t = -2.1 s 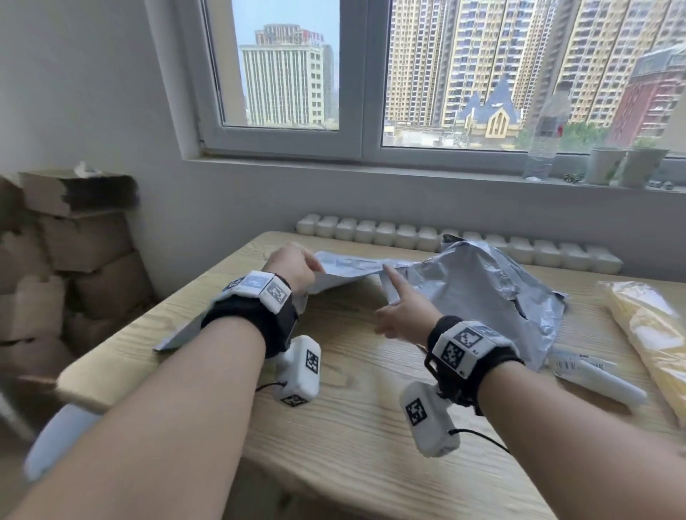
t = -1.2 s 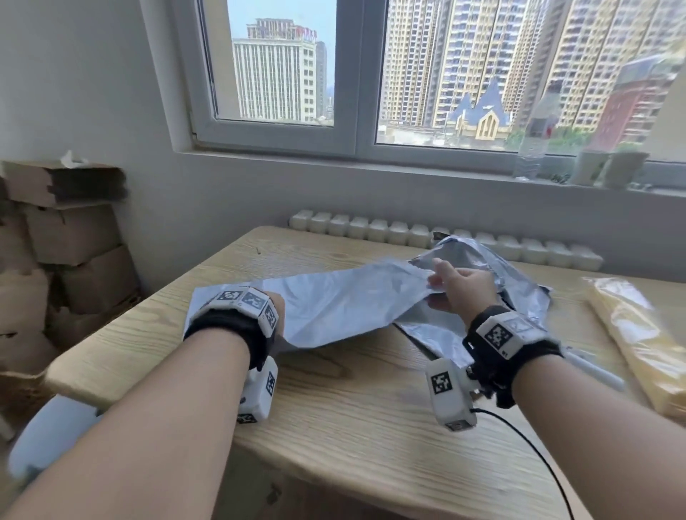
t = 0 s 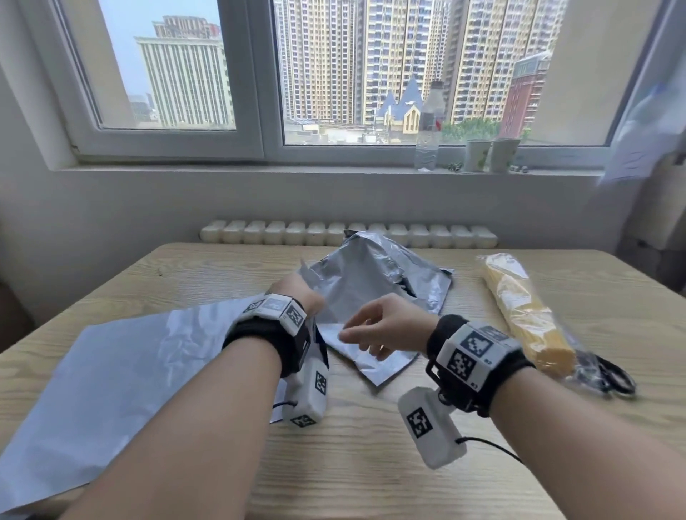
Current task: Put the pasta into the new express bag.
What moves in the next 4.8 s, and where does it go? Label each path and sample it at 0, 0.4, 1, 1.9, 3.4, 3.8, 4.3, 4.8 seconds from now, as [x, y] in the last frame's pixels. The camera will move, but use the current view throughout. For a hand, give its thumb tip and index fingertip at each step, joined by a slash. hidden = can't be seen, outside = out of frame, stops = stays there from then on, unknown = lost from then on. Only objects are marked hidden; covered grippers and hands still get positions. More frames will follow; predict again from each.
smooth new grey express bag: [155, 370] [178, 361] [174, 364] [139, 364] [119, 374] [118, 385] [105, 401] [94, 403]
yellow pasta in clear packet: [525, 311] [508, 277] [524, 266] [396, 310] hidden hidden hidden hidden
left hand: [314, 305]/[314, 305] [323, 308]/[325, 284] [314, 295]/[317, 281] [319, 279]/[331, 270] [296, 303]/[296, 266] [298, 319]/[303, 309] [316, 394]/[311, 380] [297, 394]/[302, 371]
right hand: [338, 335]/[344, 334] [488, 309]/[492, 299] [514, 290]/[545, 275] [410, 304]/[375, 277] [309, 342]/[281, 332] [306, 362]/[319, 373] [327, 361]/[325, 373] [311, 402]/[315, 393]

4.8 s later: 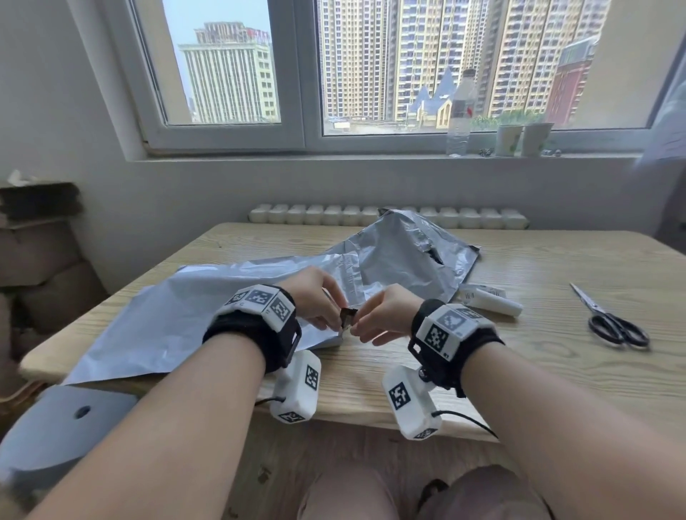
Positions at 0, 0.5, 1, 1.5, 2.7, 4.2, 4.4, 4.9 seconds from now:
smooth new grey express bag: [198, 311] [197, 314] [197, 316] [212, 317] [241, 315] stops
left hand: [340, 325]/[344, 309] [341, 327]/[345, 310] [346, 345]/[350, 336] [381, 274]/[351, 267] [501, 241]/[490, 248] [410, 268]/[414, 270] [413, 267]/[413, 259] [413, 276]/[420, 277]
right hand: [352, 332]/[354, 328] [354, 331]/[354, 329] [400, 300]/[396, 300] [421, 240]/[414, 239] [501, 222]/[495, 219] [427, 267]/[424, 272] [425, 265]/[423, 271] [463, 235]/[446, 237]

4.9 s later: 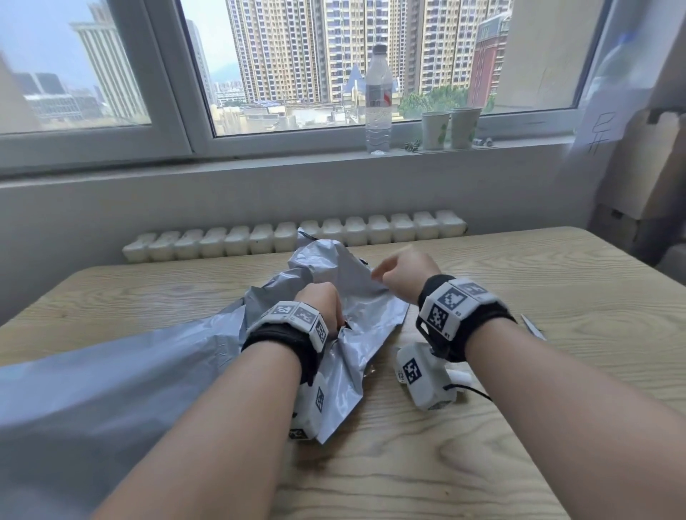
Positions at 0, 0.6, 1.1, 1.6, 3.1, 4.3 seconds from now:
smooth new grey express bag: [113, 402] [113, 402] [113, 402] [182, 439] [163, 270] [162, 302]
left hand: [333, 332]/[343, 334] [285, 290]/[304, 288] [197, 312]/[213, 304] [221, 320]/[215, 319] outside outside
right hand: [390, 275]/[368, 278] [370, 282]/[351, 290] [230, 378]/[255, 386] [233, 383]/[236, 383] [172, 19]/[221, 28] [239, 119]/[238, 100]

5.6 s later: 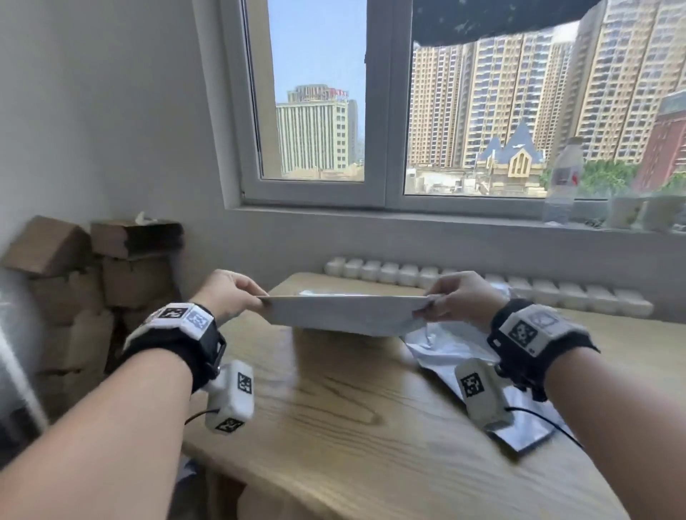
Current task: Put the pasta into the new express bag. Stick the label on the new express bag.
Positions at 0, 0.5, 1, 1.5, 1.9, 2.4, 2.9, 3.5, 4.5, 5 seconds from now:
smooth new grey express bag: [345, 313] [349, 370] [346, 375] [351, 376] [354, 378] [413, 438] [409, 409] stops
white shipping label: [629, 427] [629, 427] [629, 427] [629, 427] [629, 427] [629, 427] [607, 418] [612, 401] [512, 331] [417, 324]
left hand: [266, 309]/[267, 305] [309, 385]/[308, 382] [291, 438]/[283, 429] [320, 435]/[326, 433] [344, 445]/[343, 435] [389, 393]/[387, 392] [506, 387]/[503, 389] [513, 382]/[507, 385] [505, 354]/[496, 323] [410, 352]/[409, 311]
right hand: [427, 319]/[427, 307] [401, 377]/[392, 387] [419, 426]/[418, 419] [416, 422]/[424, 422] [426, 445]/[426, 442] [498, 478]/[487, 467] [610, 424]/[608, 413] [615, 397]/[619, 409] [503, 372]/[514, 370] [435, 349]/[435, 339]

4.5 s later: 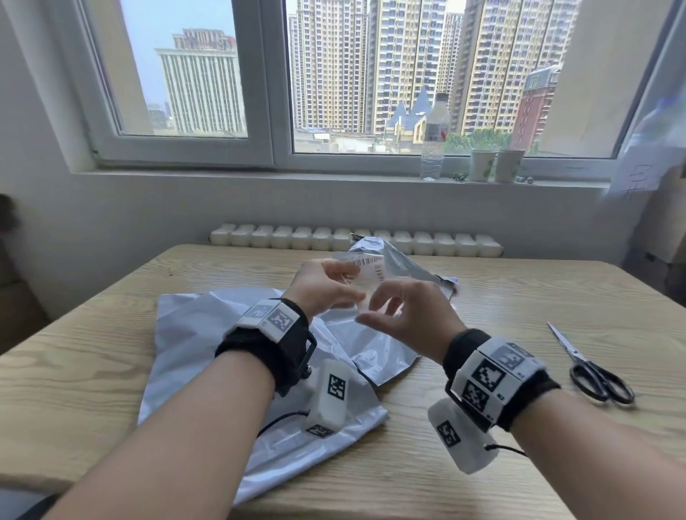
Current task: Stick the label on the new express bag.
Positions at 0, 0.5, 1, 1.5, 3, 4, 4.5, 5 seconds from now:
white shipping label: [367, 277] [281, 282] [271, 317] [277, 328] [261, 323] [256, 334] [251, 333] [275, 343]
left hand: [365, 300]/[360, 272] [273, 312]/[275, 270] [268, 353]/[265, 299] [275, 365]/[272, 312] [269, 336]/[254, 323] [241, 336]/[234, 290] [235, 340]/[234, 292] [273, 320]/[279, 320]
right hand: [357, 317]/[369, 313] [299, 305]/[298, 294] [282, 344]/[279, 323] [286, 348]/[283, 332] [268, 329]/[263, 323] [236, 333]/[257, 327] [254, 353]/[263, 330] [275, 353]/[271, 332]

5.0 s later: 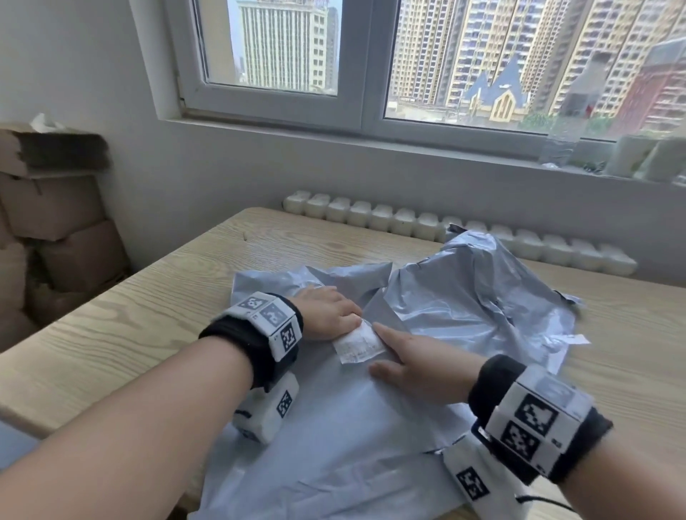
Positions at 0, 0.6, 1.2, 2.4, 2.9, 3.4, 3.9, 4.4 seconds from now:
white shipping label: [358, 343] [353, 344] [357, 339] [340, 326] [365, 339] [357, 340] [356, 341] [343, 327]
left hand: [361, 317]/[363, 316] [354, 313]/[359, 305] [351, 311]/[359, 299] [313, 299]/[307, 274] [372, 316]/[360, 328] [362, 310]/[346, 315] [363, 309]/[344, 311] [323, 282]/[319, 283]
right hand: [368, 365]/[361, 333] [363, 381]/[337, 375] [382, 373]/[365, 371] [351, 378]/[368, 321] [348, 348]/[367, 323] [348, 350]/[381, 335] [350, 348]/[381, 335] [350, 351]/[384, 341]

